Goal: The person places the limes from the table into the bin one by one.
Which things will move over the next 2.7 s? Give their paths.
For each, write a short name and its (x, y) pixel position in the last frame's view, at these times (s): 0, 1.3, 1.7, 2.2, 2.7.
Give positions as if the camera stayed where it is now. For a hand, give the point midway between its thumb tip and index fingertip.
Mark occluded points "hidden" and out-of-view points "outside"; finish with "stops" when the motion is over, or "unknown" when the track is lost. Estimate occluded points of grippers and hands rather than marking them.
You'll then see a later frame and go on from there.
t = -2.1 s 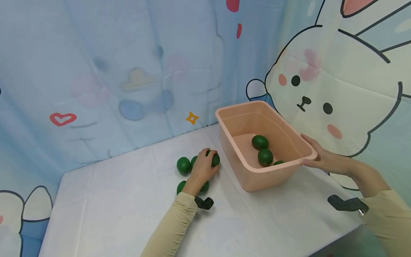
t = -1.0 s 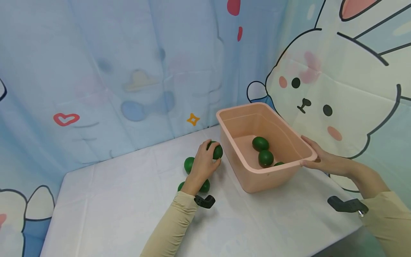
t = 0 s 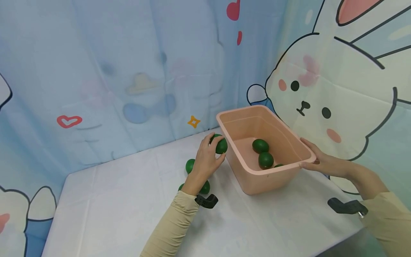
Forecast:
green lime: (220, 144) (229, 145) (235, 146) (240, 146) (250, 157)
left hand: (235, 145) (242, 145) (246, 149) (251, 149) (249, 150)

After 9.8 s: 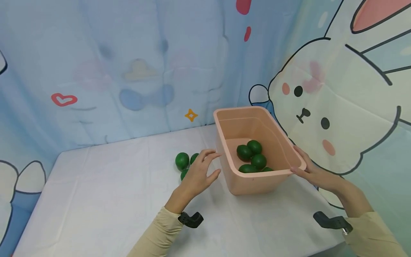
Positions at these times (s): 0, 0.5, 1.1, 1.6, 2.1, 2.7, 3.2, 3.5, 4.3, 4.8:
green lime: (184, 175) (184, 175) (189, 177) (188, 179) (189, 180) (191, 180) (193, 177) (197, 173) (210, 166) (214, 163)
left hand: (231, 161) (211, 161) (207, 171) (206, 175) (206, 176) (207, 176) (209, 174) (212, 170) (225, 163) (229, 159)

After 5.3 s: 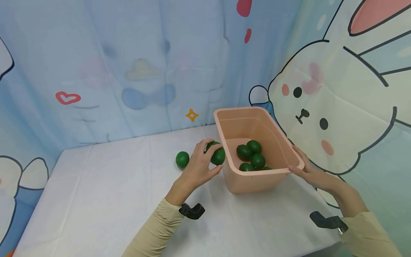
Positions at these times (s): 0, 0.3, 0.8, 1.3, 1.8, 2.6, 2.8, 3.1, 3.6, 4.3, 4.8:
green lime: (217, 155) (220, 154) (223, 153) (227, 153) (237, 150) hidden hidden hidden hidden hidden hidden
left hand: (233, 155) (235, 154) (239, 153) (243, 153) (244, 152) (229, 156) (223, 158) (215, 158) (203, 156) (199, 155) (199, 157)

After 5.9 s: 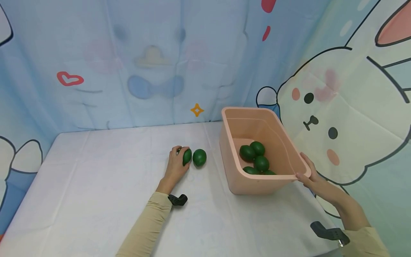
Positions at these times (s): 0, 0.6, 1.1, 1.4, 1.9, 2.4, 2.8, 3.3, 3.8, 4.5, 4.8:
green lime: (186, 156) (187, 155) (187, 154) (188, 152) (189, 150) (192, 149) (195, 148) (198, 147) (202, 147) (207, 148) (211, 149)
left hand: (201, 154) (201, 154) (201, 153) (202, 151) (203, 149) (207, 148) (210, 148) (213, 147) (217, 147) (223, 148) (226, 150)

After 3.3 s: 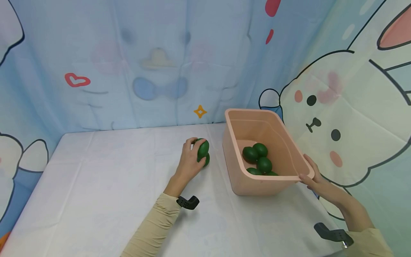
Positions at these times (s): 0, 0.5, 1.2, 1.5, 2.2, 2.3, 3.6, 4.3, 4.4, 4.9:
green lime: (202, 148) (206, 148) (212, 149) (215, 150) (223, 154) (223, 154) (233, 151) (241, 150) (242, 149) (253, 167)
left hand: (217, 148) (220, 148) (226, 149) (230, 151) (237, 155) (239, 155) (247, 155) (253, 153) stops

